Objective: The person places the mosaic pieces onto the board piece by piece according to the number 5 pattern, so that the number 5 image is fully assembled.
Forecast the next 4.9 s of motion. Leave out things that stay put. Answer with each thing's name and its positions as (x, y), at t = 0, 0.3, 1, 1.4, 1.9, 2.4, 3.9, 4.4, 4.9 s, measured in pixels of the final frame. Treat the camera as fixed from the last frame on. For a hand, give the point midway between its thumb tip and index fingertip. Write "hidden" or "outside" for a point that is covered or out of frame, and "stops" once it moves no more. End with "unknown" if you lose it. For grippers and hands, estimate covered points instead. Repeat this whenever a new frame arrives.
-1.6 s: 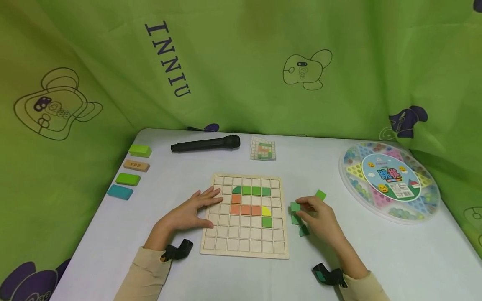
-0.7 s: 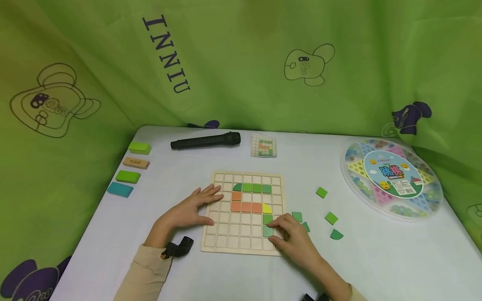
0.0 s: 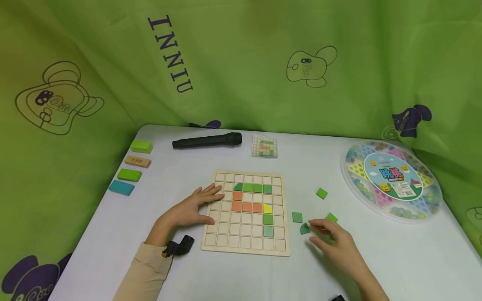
dark green quarter-circle tile: (336, 236) (336, 236) (331, 235) (299, 238) (270, 243) stops
bright green square tile: (332, 218) (332, 218) (332, 218) (332, 218) (332, 218) (332, 218) hidden (331, 218) (312, 221)
right hand: (309, 231) (336, 233) (332, 237) (299, 239) (270, 246) (267, 246) (310, 224) (333, 219) (314, 224)

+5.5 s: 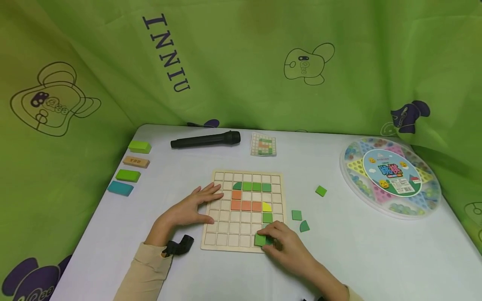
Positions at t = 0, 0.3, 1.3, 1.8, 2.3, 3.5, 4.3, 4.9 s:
bright green square tile: (321, 191) (321, 191) (321, 191) (321, 191) (305, 198) (245, 241) stops
right hand: (260, 243) (256, 244) (289, 217) (324, 192) (308, 200) (244, 244) (298, 230) (303, 229)

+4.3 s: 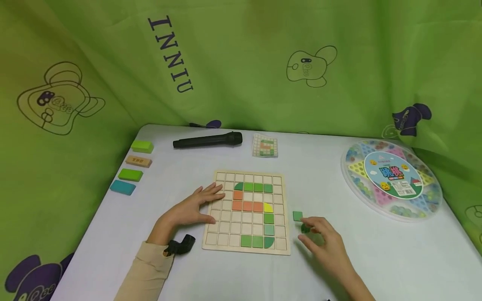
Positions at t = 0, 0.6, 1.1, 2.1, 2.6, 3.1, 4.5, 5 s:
dark green quarter-circle tile: (305, 228) (306, 226) (302, 228) (237, 239) stops
sea-green square tile: (297, 216) (297, 216) (297, 216) (297, 216) (297, 216) (297, 216) (298, 216) (285, 217)
right hand: (300, 231) (305, 230) (302, 231) (235, 242) (234, 243) (234, 243) (301, 218) (287, 220)

